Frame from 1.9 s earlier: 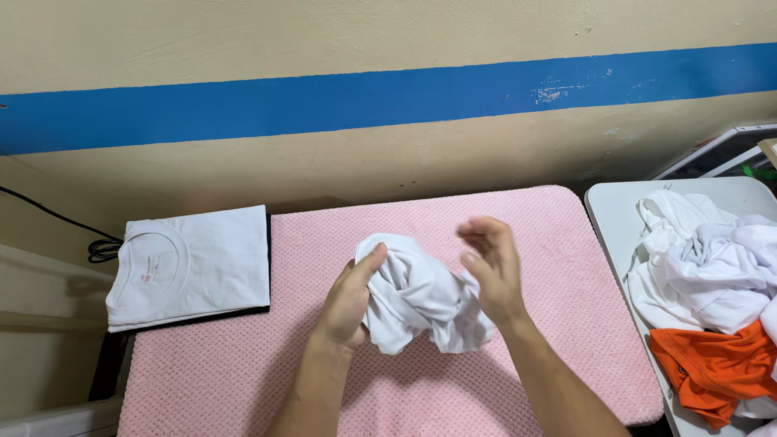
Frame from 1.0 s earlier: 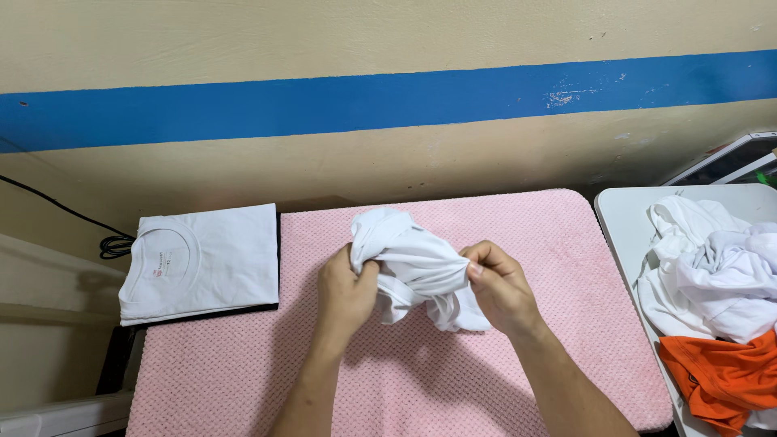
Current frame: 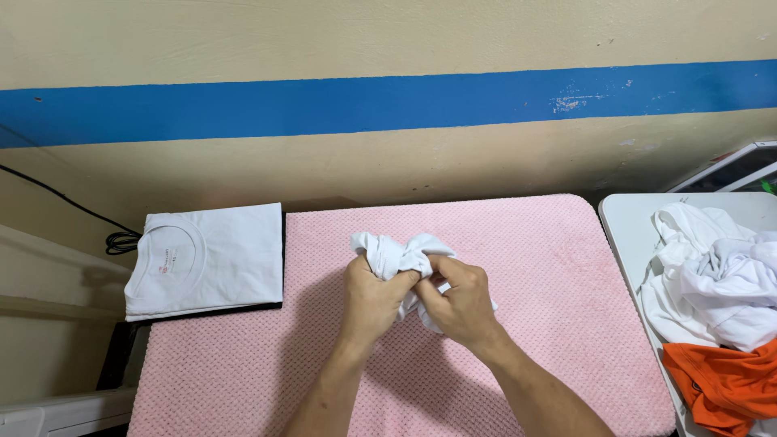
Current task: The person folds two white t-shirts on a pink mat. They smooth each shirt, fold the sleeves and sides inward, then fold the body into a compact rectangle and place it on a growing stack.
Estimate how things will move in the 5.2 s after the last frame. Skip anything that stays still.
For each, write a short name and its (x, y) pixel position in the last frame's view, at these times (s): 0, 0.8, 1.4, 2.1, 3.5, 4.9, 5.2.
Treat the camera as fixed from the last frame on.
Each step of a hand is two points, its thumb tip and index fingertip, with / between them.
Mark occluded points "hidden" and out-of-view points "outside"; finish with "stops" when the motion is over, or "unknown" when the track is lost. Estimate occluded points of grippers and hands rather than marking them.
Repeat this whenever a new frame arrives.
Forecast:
white t-shirt: (407, 265) (412, 270) (449, 263) (405, 263) (402, 285) (429, 265) (411, 211)
left hand: (413, 264)/(408, 262) (389, 251)/(404, 246) (368, 251)/(368, 239) (383, 267)/(379, 264) (345, 239)/(368, 234) (354, 232)/(352, 215) (279, 204)/(271, 180)
right hand: (422, 273)/(417, 266) (434, 255)/(432, 249) (575, 232)/(558, 232) (428, 279)/(433, 285) (442, 270)/(436, 267) (513, 199)/(500, 197) (584, 158)/(571, 137)

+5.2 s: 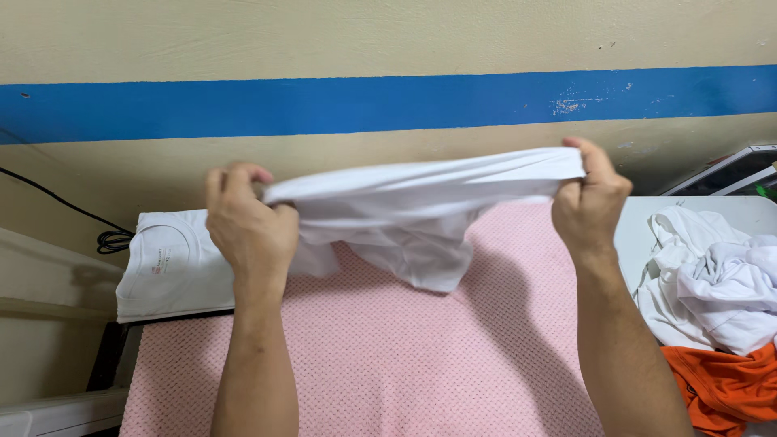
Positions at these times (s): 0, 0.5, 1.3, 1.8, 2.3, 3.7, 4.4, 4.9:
white t-shirt: (407, 212) (446, 298) (437, 302) (433, 323) (449, 308) (488, 195) (498, 286) (442, 284)
left hand: (273, 204)/(264, 180) (397, 397)/(392, 375) (308, 288)/(303, 285) (373, 278)/(352, 262) (350, 239)/(353, 231) (389, 146)/(385, 144) (377, 325)/(371, 328) (353, 233)/(316, 215)
right hand: (581, 160)/(568, 139) (565, 276)/(542, 270) (526, 196)/(531, 192) (484, 258)/(487, 236) (550, 243)/(563, 243) (692, 118)/(680, 121) (414, 154)/(409, 148) (461, 185)/(464, 178)

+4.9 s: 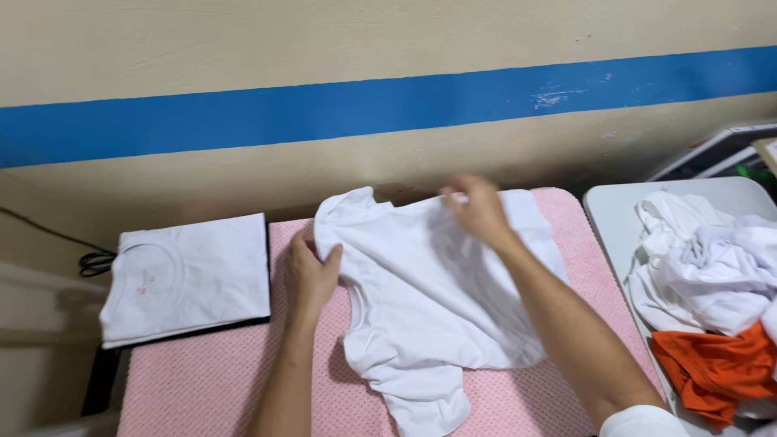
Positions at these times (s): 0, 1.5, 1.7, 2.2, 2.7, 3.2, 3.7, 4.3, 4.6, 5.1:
white t-shirt: (431, 291) (416, 274) (418, 272) (413, 273) (413, 271) (408, 271) (419, 270) (418, 272) (429, 271) (436, 276)
left hand: (339, 245)/(300, 229) (316, 299)/(287, 285) (412, 342)/(387, 324) (405, 359)/(408, 354) (401, 360)/(402, 361) (400, 361)/(402, 362) (400, 362)/(401, 363) (400, 363)/(401, 362) (399, 365)/(404, 359) (402, 375)/(405, 366)
right hand: (445, 192)/(447, 185) (540, 281)/(544, 285) (532, 280)/(535, 288) (520, 287)/(511, 269) (504, 300)/(510, 286) (511, 293)/(512, 294) (543, 292)/(564, 273) (526, 310)/(540, 312) (562, 316)/(556, 304) (575, 326)/(570, 312)

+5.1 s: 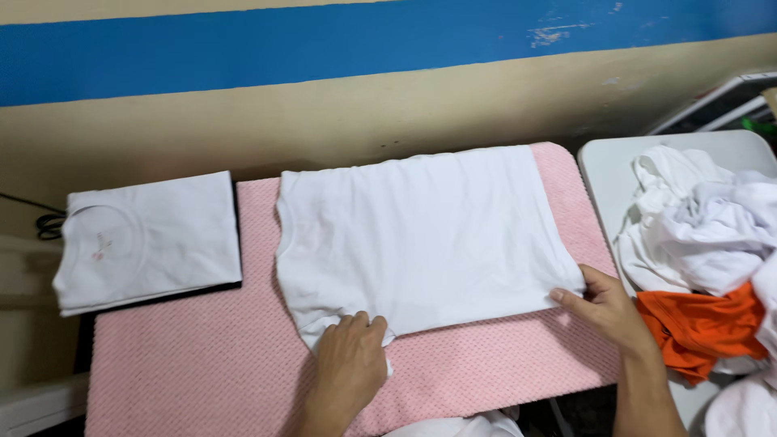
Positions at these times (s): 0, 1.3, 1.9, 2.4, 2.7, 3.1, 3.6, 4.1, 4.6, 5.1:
white t-shirt: (413, 245) (416, 253) (413, 254) (415, 256) (412, 253) (405, 246) (413, 246) (412, 216) (411, 216) (405, 215)
left hand: (372, 347)/(375, 338) (292, 207)/(256, 199) (288, 175)/(272, 182) (285, 174)/(271, 185) (293, 179)/(268, 173) (306, 287)/(280, 253) (333, 362)/(338, 337) (290, 208)/(289, 221) (294, 269)/(279, 278) (286, 270)/(269, 277)
right hand: (556, 297)/(552, 282) (540, 207)/(553, 199) (516, 158)/(529, 165) (520, 145)/(533, 156) (515, 156)/(546, 136) (515, 236)/(536, 205) (524, 306)/(518, 284) (542, 215)/(544, 209) (545, 226)/(559, 240) (540, 228)/(556, 243)

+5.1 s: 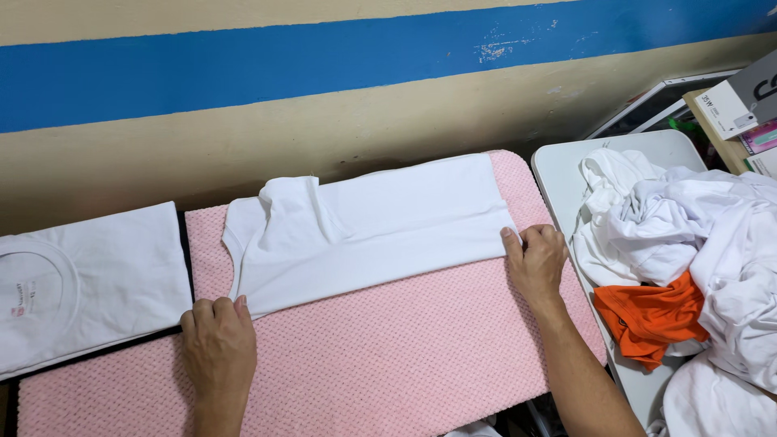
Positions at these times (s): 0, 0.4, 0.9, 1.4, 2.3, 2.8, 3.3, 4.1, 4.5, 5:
white t-shirt: (368, 231) (373, 232) (366, 233) (398, 229) (366, 251) (371, 250) (390, 226) (405, 229) (404, 225) (384, 226)
left hand: (244, 301)/(226, 309) (315, 280)/(294, 262) (291, 288)/(232, 264) (286, 254)/(261, 234) (289, 259)/(255, 243) (240, 255)/(240, 253) (260, 268)/(249, 257) (260, 253)/(238, 241) (258, 267)/(240, 258) (261, 269)/(250, 259)
right hand: (501, 234)/(517, 247) (449, 248)/(460, 226) (467, 225)/(490, 192) (302, 202)/(310, 173) (280, 203)/(291, 195) (304, 206)/(306, 210) (336, 245)/(345, 251) (344, 245)/(335, 226) (354, 240)/(354, 234) (324, 258)/(340, 272)

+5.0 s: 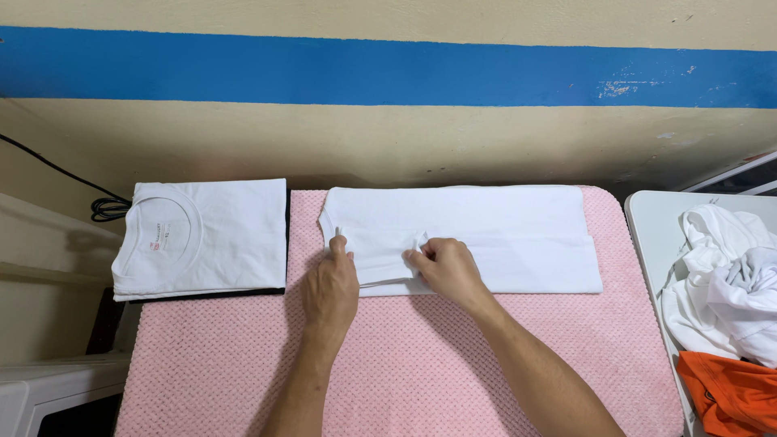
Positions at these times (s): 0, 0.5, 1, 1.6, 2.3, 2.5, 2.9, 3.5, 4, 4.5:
white t-shirt: (467, 237) (476, 239) (465, 244) (457, 242) (462, 241) (461, 246) (464, 247) (460, 245) (462, 242) (455, 248)
left hand: (349, 255)/(340, 244) (344, 229)/(339, 216) (380, 263)/(360, 230) (346, 182)/(339, 192) (342, 212)/(341, 194) (353, 201)/(337, 190) (360, 177)/(355, 162) (369, 180)/(346, 156) (382, 258)/(380, 247) (419, 247)/(411, 240)
right hand: (406, 255)/(418, 272) (414, 234)/(422, 248) (387, 270)/(399, 230) (532, 173)/(551, 191) (584, 217)/(581, 202) (567, 229)/(574, 211) (555, 223)/(557, 210) (538, 233)/(558, 212) (590, 239)/(601, 233) (578, 217)/(576, 213)

